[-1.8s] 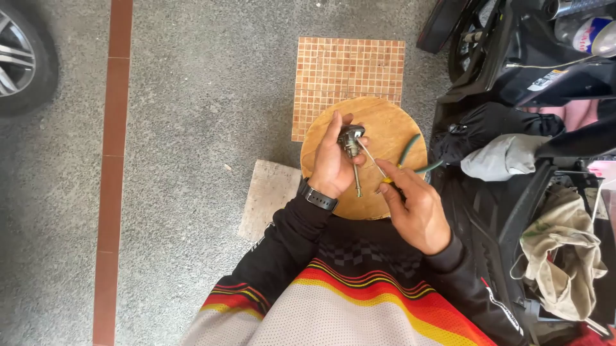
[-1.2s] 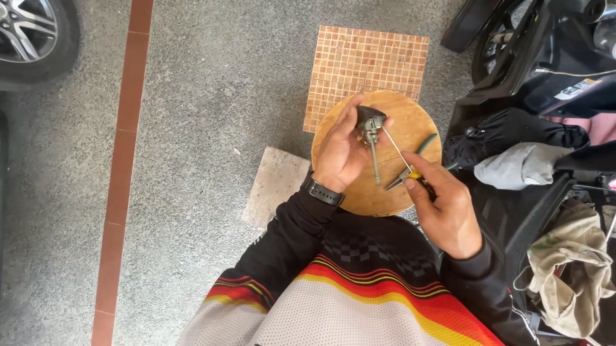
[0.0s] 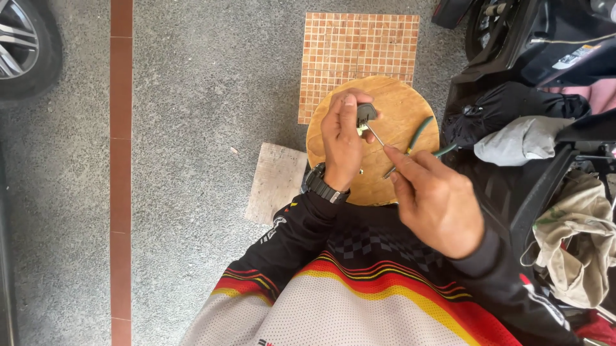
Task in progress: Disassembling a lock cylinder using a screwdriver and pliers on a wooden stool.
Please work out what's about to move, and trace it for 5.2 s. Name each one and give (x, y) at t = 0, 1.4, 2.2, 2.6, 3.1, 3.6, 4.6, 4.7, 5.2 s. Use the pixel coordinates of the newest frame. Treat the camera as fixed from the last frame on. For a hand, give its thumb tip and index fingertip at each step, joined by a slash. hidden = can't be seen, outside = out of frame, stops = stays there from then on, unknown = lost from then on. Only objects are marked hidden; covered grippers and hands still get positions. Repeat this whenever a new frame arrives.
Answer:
metal lock cylinder with rod: (362, 128) (368, 126) (376, 119) (385, 120) (413, 112) (383, 150) (352, 159) (361, 160) (360, 142)
black plastic lock cap: (365, 112) (361, 115) (348, 106) (350, 107) (357, 110) (371, 152) (385, 113) stops
yellow and black screwdriver: (389, 152) (385, 155) (368, 163) (371, 171) (376, 171) (400, 145) (409, 171) (413, 170) (383, 146)
left hand: (347, 97)/(371, 102) (337, 99)/(368, 102) (327, 102)/(354, 92) (338, 110)/(350, 91) (340, 118)/(349, 93) (385, 161)/(376, 121) (350, 143)/(350, 112) (348, 142)/(355, 110) (255, 127)/(296, 94)
right hand: (395, 174)/(386, 152) (392, 174)/(384, 153) (370, 175)/(365, 149) (367, 175)/(366, 147) (371, 175)/(372, 148) (382, 145)/(388, 148) (380, 181)/(396, 178) (383, 182)/(401, 177) (367, 151)/(379, 150)

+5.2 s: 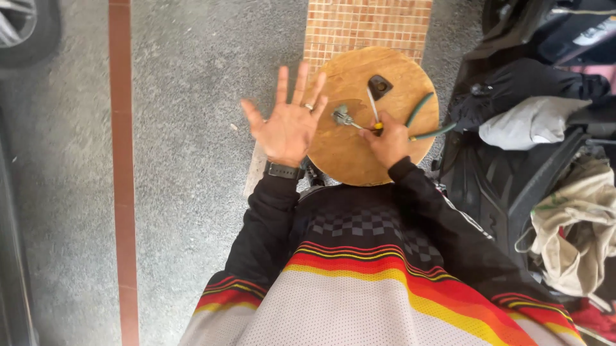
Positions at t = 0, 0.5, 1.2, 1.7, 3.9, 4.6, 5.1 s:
metal lock cylinder with rod: (344, 117) (386, 127) (467, 201) (467, 201) (356, 129) (318, 138) (371, 119)
yellow and black screwdriver: (378, 125) (367, 133) (491, 283) outside (469, 187) (380, 194) (578, 23)
olive green rag: (532, 313) (532, 313) outside outside hidden hidden hidden
left hand: (240, 100)/(284, 65) (172, 48)/outside (440, 200)/(486, 195) outside (348, 112)/(366, 95) (307, 110)/(334, 95) (366, 99)/(371, 77)
right hand: (361, 130)/(374, 128) (357, 135)/(372, 140) outside outside (458, 186)/(461, 174) (368, 199)/(359, 176) (552, 15)/(543, 41)

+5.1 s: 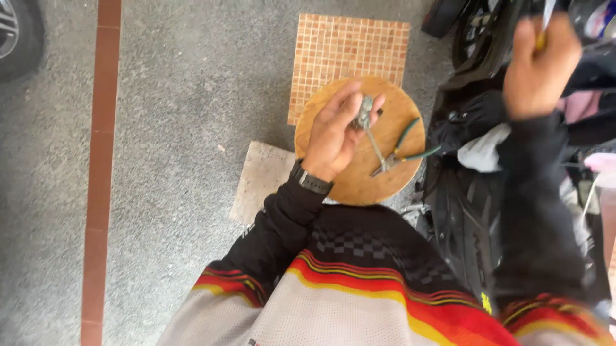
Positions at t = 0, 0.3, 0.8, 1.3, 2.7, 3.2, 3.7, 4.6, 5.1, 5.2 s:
metal lock cylinder with rod: (364, 113) (364, 123) (365, 126) (358, 126) (354, 130) (363, 123) (371, 124) (359, 131) (363, 136) (365, 137)
yellow and black screwdriver: (541, 38) (404, 170) (406, 179) (400, 189) (398, 196) (408, 192) (408, 193) (405, 197) (406, 202) (413, 201)
left hand: (358, 99)/(361, 81) (374, 108)/(367, 93) (356, 91)/(380, 107) (347, 87)/(372, 106) (351, 90)/(392, 101) (345, 91)/(385, 88) (359, 103)/(389, 90) (353, 92)/(381, 99) (360, 94)/(382, 122) (360, 92)/(385, 122)
right hand: (519, 31)/(513, 54) (381, 164)/(382, 152) (379, 180)/(379, 161) (394, 198)/(395, 165) (388, 202)/(390, 187) (400, 199)/(401, 184) (400, 199)/(400, 184) (398, 204)/(401, 174) (397, 209)/(394, 180) (403, 208)/(399, 179)

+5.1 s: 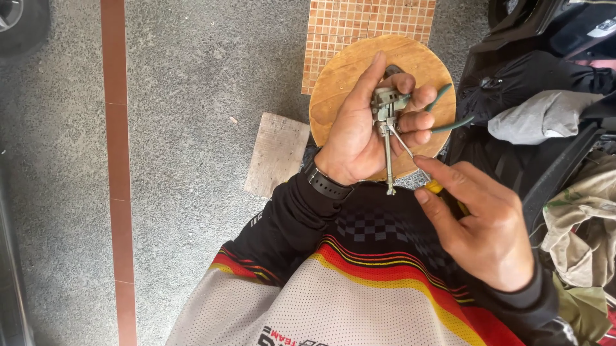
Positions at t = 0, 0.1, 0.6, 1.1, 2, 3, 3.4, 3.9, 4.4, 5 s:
metal lock cylinder with rod: (385, 109) (387, 110) (400, 114) (401, 114) (398, 111) (395, 120) (392, 115) (391, 114) (390, 121) (346, 99)
yellow and black screwdriver: (432, 184) (440, 183) (466, 173) (472, 172) (469, 163) (446, 163) (434, 164) (451, 167) (458, 169) (436, 173)
left hand: (382, 58)/(406, 91) (381, 56)/(410, 91) (406, 77)/(427, 88) (410, 73)/(428, 95) (417, 72)/(419, 95) (412, 84)/(414, 105) (401, 77)/(409, 95) (392, 77)/(406, 95) (394, 85)/(405, 102) (340, 66)/(352, 81)
right hand: (421, 191)/(419, 160) (428, 190)/(424, 158) (455, 182)/(440, 147) (464, 180)/(446, 147) (460, 173)/(440, 140) (445, 174)/(436, 149) (432, 173)/(428, 149) (440, 178)/(435, 150) (449, 181)/(430, 146) (433, 186)/(418, 150)

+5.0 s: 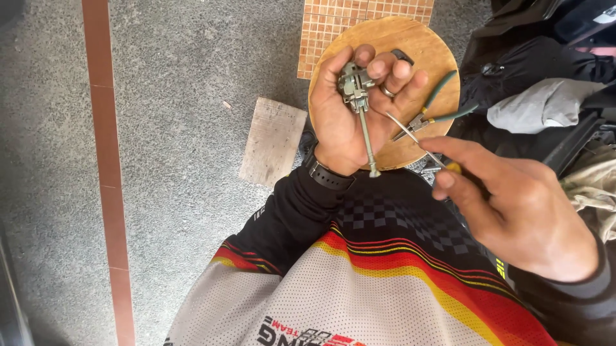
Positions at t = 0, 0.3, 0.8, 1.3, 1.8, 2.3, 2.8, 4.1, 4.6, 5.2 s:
metal lock cylinder with rod: (355, 86) (359, 86) (376, 67) (387, 85) (385, 91) (398, 116) (398, 120) (387, 84) (389, 74) (391, 87)
yellow and black screwdriver: (449, 167) (437, 155) (460, 120) (494, 96) (458, 96) (443, 103) (469, 129) (483, 95) (462, 125) (433, 161)
left hand: (350, 50)/(362, 67) (350, 48)/(367, 64) (356, 37)/(385, 27) (374, 35)/(400, 53) (372, 40)/(401, 65) (414, 62)/(422, 93) (406, 66)/(421, 104) (374, 45)/(411, 71) (371, 50)/(409, 52) (379, 51)/(404, 59)
right hand: (446, 181)/(431, 143) (429, 163)/(413, 123) (450, 133)/(444, 99) (476, 92)/(456, 81) (458, 92)/(442, 81) (437, 112)/(437, 99) (434, 114)/(433, 104) (484, 96)/(476, 80) (456, 139)/(442, 109) (427, 143)/(398, 134)

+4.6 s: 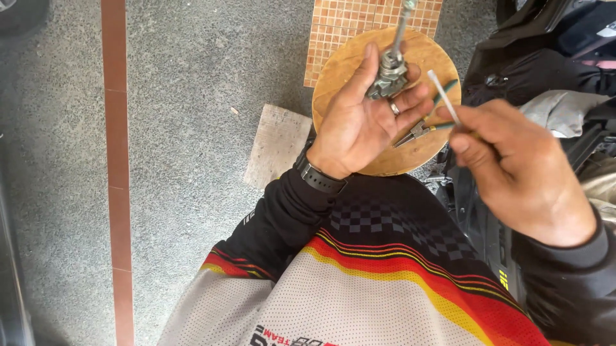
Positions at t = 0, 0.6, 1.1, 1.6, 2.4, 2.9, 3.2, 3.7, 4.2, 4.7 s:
metal lock cylinder with rod: (389, 75) (390, 88) (385, 104) (380, 104) (368, 93) (368, 91) (375, 97) (387, 88) (389, 91) (381, 100)
yellow and black screwdriver: (459, 125) (431, 159) (406, 172) (404, 178) (383, 128) (388, 119) (395, 125) (407, 133) (400, 139) (409, 135)
left hand: (371, 52)/(408, 54) (379, 52)/(404, 61) (390, 64)/(401, 94) (389, 64)/(398, 96) (379, 57)/(384, 88) (378, 55)/(377, 76) (385, 66)/(393, 85) (379, 55)/(401, 72) (374, 72)/(401, 69) (393, 92)/(397, 91)
right hand: (453, 138)/(440, 110) (425, 141)/(397, 133) (398, 180)/(396, 144) (386, 175)/(400, 138) (384, 162)/(391, 122) (401, 150)/(392, 111) (402, 140)/(383, 118) (405, 144)/(403, 113) (401, 148)/(399, 119) (411, 144)/(397, 119)

